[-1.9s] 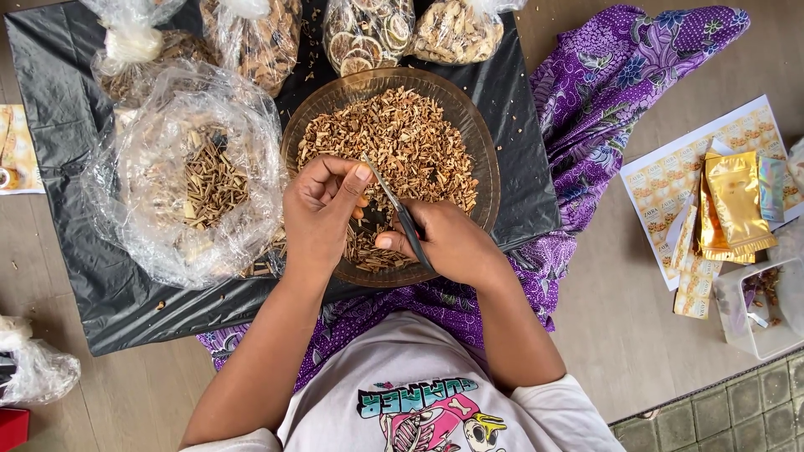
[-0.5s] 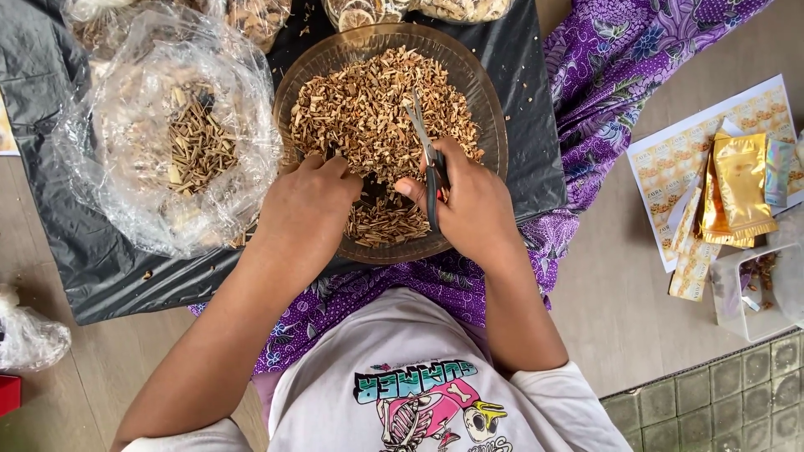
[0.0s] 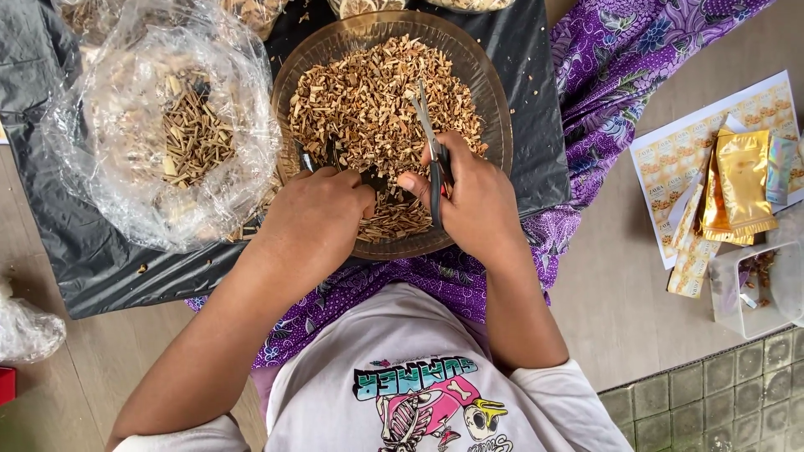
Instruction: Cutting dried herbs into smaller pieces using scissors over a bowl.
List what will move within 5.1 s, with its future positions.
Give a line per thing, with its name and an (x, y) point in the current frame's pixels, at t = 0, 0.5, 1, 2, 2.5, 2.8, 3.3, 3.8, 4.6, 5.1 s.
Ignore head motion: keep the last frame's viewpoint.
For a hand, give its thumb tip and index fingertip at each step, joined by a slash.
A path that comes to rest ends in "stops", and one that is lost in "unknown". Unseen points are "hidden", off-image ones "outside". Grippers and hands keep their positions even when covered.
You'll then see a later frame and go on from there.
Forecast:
black and red scissors: (433, 151) (433, 150) (520, 143) (509, 147) (507, 147) (507, 147) (508, 146) (424, 133) (440, 135) (404, 169)
pinch of dried herb sticks: hidden hidden hidden hidden hidden hidden hidden (389, 137) (401, 148) (379, 124)
left hand: (353, 211)/(360, 218) (370, 218)/(372, 219) (411, 209)/(442, 205) (335, 201)/(368, 183) (370, 207)/(408, 189) (375, 203)/(412, 199) (410, 182)/(429, 182) (385, 132)/(381, 126) (396, 150)/(396, 141) (373, 121)/(376, 122)
right hand: (403, 177)/(426, 161) (405, 177)/(427, 161) (481, 149)/(475, 143) (467, 152)/(467, 149) (466, 155)/(465, 150) (465, 154)/(464, 149) (466, 152)/(468, 148) (391, 150)/(399, 132) (415, 146)/(407, 147) (366, 200)/(405, 164)

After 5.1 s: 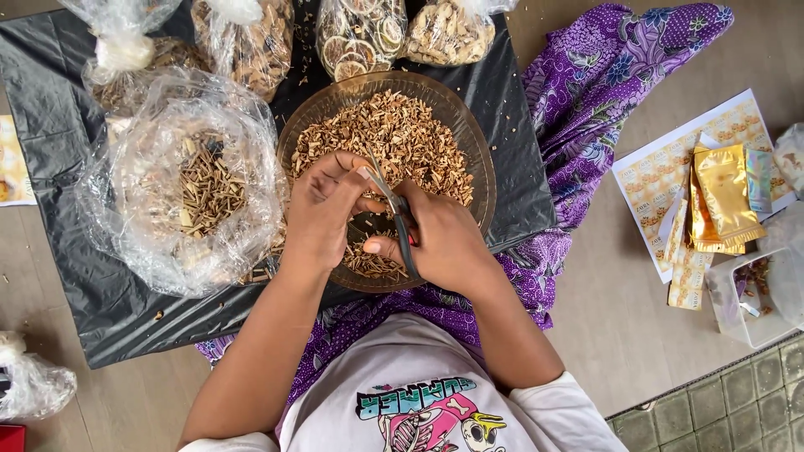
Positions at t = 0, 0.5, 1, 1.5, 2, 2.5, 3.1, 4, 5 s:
black and red scissors: (396, 212) (397, 212) (398, 211) (401, 211) (397, 214) (397, 215) (400, 212) (399, 211) (412, 204)
right hand: (363, 243)/(397, 207) (377, 232)/(400, 222) (379, 233)/(399, 223) (381, 228)/(401, 236) (373, 240)/(397, 226) (374, 242)/(395, 232) (372, 235)/(395, 236) (380, 235)/(401, 242) (383, 222)/(401, 219)

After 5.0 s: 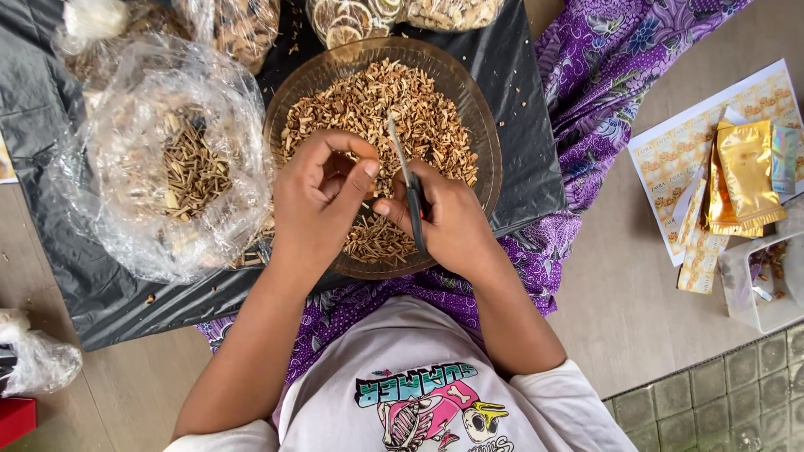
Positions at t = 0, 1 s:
left hand: (368, 163)/(370, 153) (363, 213)/(362, 217)

